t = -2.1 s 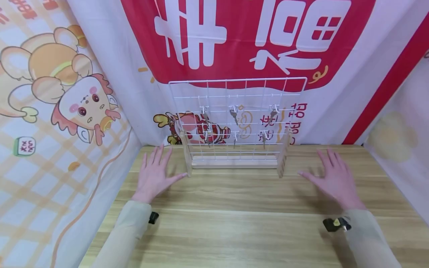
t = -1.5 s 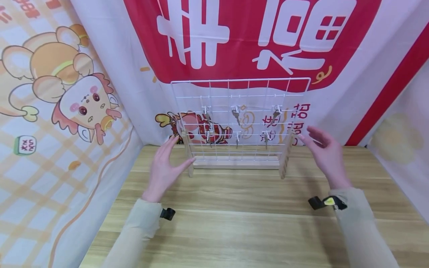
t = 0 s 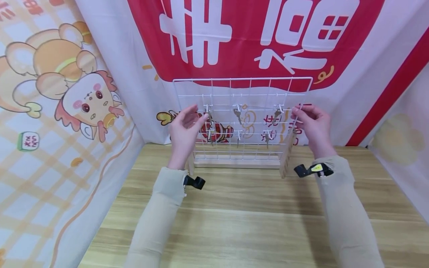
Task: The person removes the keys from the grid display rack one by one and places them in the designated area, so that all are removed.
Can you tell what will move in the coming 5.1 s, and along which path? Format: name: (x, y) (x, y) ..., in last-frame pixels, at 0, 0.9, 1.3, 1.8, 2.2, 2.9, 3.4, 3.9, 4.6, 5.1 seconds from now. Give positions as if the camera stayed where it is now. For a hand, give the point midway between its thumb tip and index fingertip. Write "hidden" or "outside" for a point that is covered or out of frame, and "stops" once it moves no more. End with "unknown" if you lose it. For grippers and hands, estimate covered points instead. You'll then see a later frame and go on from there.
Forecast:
small silver key: (209, 116) (209, 116) (209, 117) (207, 117) (205, 119) (204, 130) (206, 153) (220, 174) (237, 192) (252, 194)
left hand: (199, 110) (204, 108) (203, 108) (200, 109) (198, 110) (197, 123) (201, 144) (215, 166) (234, 183) (249, 185)

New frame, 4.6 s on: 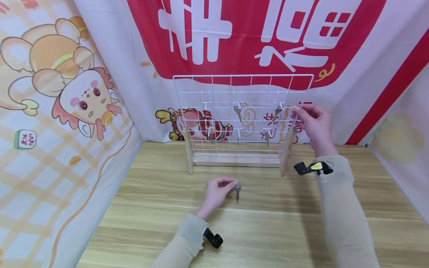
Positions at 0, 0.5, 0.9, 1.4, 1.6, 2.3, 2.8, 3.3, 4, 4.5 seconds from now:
small silver key: (237, 191) (253, 193) (263, 196) (261, 195) (258, 196) (256, 194) stops
left hand: (233, 182) (249, 184) (259, 187) (260, 187) (256, 186) (252, 185) (251, 184) (241, 168) (228, 132) (229, 123)

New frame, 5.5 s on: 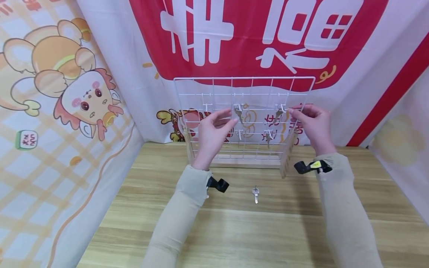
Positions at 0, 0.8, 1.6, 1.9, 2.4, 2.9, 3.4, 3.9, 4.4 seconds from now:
small silver key: (239, 115) (240, 115) (240, 115) (240, 116) (239, 119) (240, 122) (242, 145) (242, 170) (241, 191)
left hand: (231, 115) (235, 108) (236, 107) (236, 109) (235, 110) (236, 111) (238, 134) (240, 161) (240, 181)

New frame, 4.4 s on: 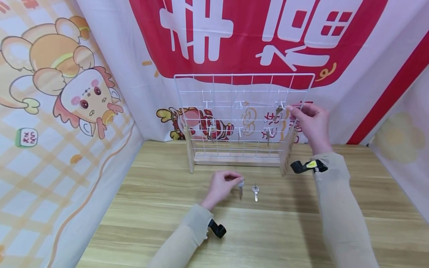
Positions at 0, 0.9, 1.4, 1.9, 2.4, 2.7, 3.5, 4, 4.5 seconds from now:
left hand: (240, 178) (242, 184) (243, 184) (243, 183) (242, 186) (242, 186) (246, 150) (258, 128) (271, 112)

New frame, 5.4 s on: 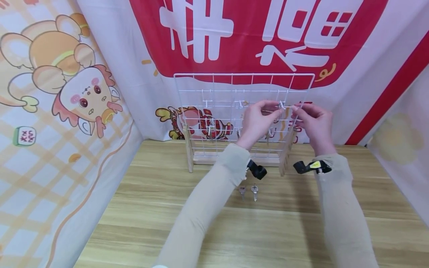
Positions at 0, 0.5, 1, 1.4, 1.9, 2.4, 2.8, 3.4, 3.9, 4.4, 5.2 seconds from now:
small silver key: (279, 112) (277, 117) (276, 118) (277, 119) (282, 115) (264, 131) (242, 160) (232, 191) stops
left hand: (277, 107) (277, 106) (277, 107) (279, 107) (278, 108) (259, 123) (237, 152) (226, 184) (227, 186) (226, 187) (216, 168)

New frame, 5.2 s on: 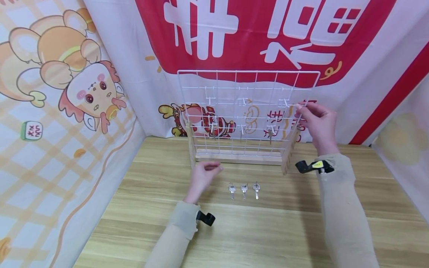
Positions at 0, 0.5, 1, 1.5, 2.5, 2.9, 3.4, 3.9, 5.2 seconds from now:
small silver key: (212, 132) (212, 132) (212, 132) (212, 133) (213, 138) (213, 138) (214, 146) (217, 170) (219, 190)
left hand: (218, 166) (209, 137) (208, 128) (208, 127) (206, 131) (205, 131) (207, 139) (212, 162) (217, 183)

